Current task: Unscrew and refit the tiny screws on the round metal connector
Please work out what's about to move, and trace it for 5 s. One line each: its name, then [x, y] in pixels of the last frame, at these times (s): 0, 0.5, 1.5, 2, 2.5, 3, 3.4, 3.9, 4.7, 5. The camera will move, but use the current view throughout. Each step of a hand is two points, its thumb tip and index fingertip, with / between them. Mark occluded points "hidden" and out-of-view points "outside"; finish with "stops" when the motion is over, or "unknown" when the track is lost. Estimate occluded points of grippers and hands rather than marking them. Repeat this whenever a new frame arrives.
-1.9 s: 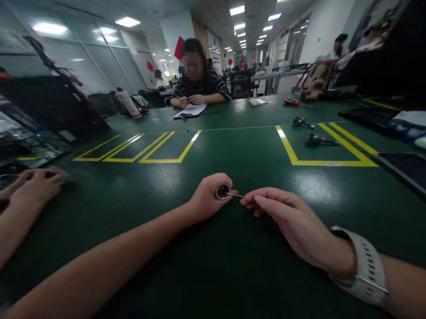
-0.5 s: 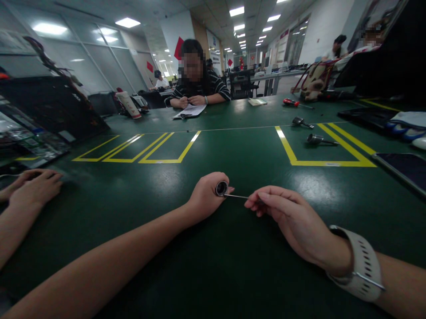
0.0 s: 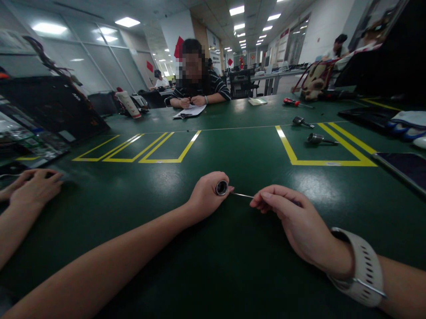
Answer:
right hand: [260, 192]/[253, 201] [262, 195]/[253, 204] [247, 204]/[238, 207] [249, 202]/[239, 201] [251, 198]/[240, 199] [251, 199]/[240, 199] [250, 199]/[240, 200] [253, 199]/[242, 201] [252, 197]/[241, 200] [258, 194]/[251, 205]

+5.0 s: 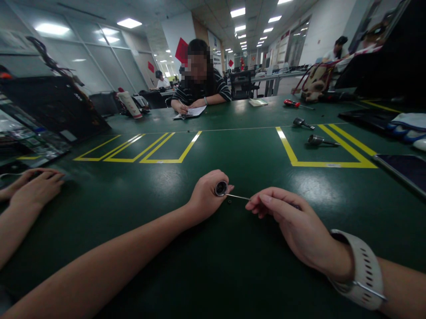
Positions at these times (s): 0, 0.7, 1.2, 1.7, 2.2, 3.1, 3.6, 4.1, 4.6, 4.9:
round metal connector: [221, 188] [223, 189] [225, 194] [226, 196] [225, 194] [224, 193] [226, 198] stops
left hand: [231, 187]/[224, 191] [231, 188]/[226, 192] [231, 191]/[227, 197] stops
right hand: [259, 195]/[251, 206] [260, 197]/[250, 203] [250, 206]/[246, 217] [249, 208]/[244, 215] [257, 203]/[251, 217] [258, 202]/[252, 215] [250, 208]/[243, 215] [249, 206]/[241, 209] [253, 199]/[242, 204] [252, 205]/[244, 211]

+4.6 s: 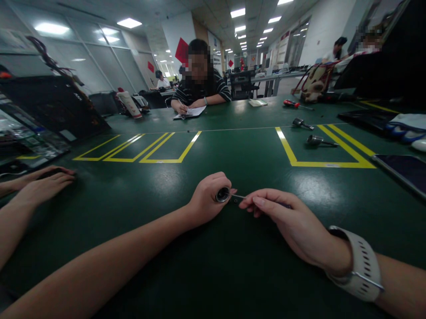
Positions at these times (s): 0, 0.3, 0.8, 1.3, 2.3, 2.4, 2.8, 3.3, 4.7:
right hand: [253, 197]/[243, 202] [252, 203]/[244, 209] [255, 199]/[246, 206] [252, 203]/[243, 208] [254, 198]/[245, 204] [254, 197]/[246, 204] [253, 201]/[246, 210] [257, 195]/[248, 203] [259, 195]/[253, 207]

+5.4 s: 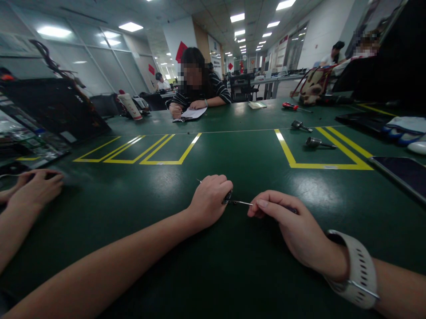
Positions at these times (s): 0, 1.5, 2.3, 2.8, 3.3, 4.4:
round metal connector: [227, 197] [218, 181] [228, 183] [219, 184] [207, 187] [215, 197]
purple-handled screwdriver: [264, 206] [281, 205] [276, 211] [259, 196] [251, 197] [243, 233]
left hand: [226, 192]/[227, 196] [226, 189]/[224, 173] [227, 190]/[231, 173] [220, 187]/[220, 172] [210, 192]/[211, 174] [215, 204]/[219, 186]
right hand: [256, 200]/[250, 212] [263, 202]/[275, 226] [265, 203]/[263, 223] [248, 175]/[242, 198] [230, 187]/[236, 205] [218, 227]/[221, 231]

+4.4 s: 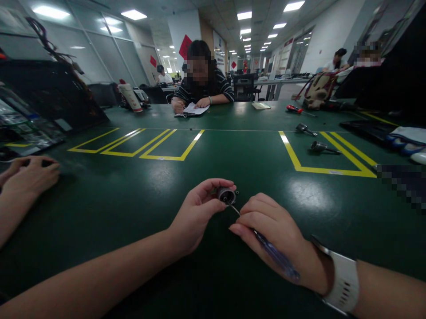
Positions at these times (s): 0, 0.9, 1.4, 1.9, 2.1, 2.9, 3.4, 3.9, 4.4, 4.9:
purple-handled screwdriver: [260, 237] [259, 243] [267, 201] [270, 205] [266, 220] [264, 234] [273, 233] [270, 194] [272, 192] [283, 204]
tiny dark screw: hidden hidden [234, 201] [236, 207] [236, 210] hidden hidden hidden hidden hidden
left hand: [228, 204]/[231, 185] [231, 200]/[232, 192] [228, 197]/[229, 182] [231, 197]/[227, 182] [231, 198]/[228, 183] [232, 202]/[233, 190] [230, 201]/[231, 190] [229, 197]/[226, 182] stops
right hand: [233, 228]/[235, 233] [232, 231]/[236, 238] [246, 188]/[246, 206] [246, 198]/[253, 218] [242, 205]/[251, 225] [239, 219]/[238, 229] [247, 216]/[243, 228] [249, 183]/[248, 199] [253, 185]/[257, 201] [258, 187]/[257, 206]

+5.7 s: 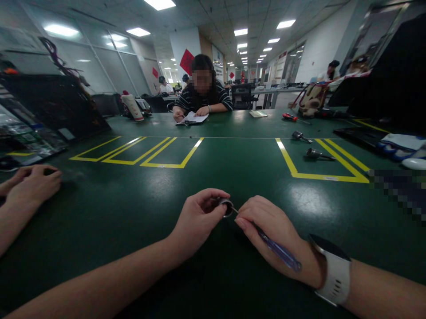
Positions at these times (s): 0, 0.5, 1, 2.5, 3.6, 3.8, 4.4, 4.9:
round metal connector: [226, 208] [226, 208] [226, 209] [229, 186] stops
purple-handled screwdriver: [263, 237] [261, 240] [260, 238] [268, 196] stops
left hand: [231, 207]/[232, 199] [230, 207]/[233, 198] [229, 207]/[232, 198] [240, 186]/[232, 189] stops
right hand: [238, 222]/[236, 230] [238, 226]/[235, 232] [237, 223]/[235, 230] [260, 192]/[245, 191] [265, 187]/[250, 189] stops

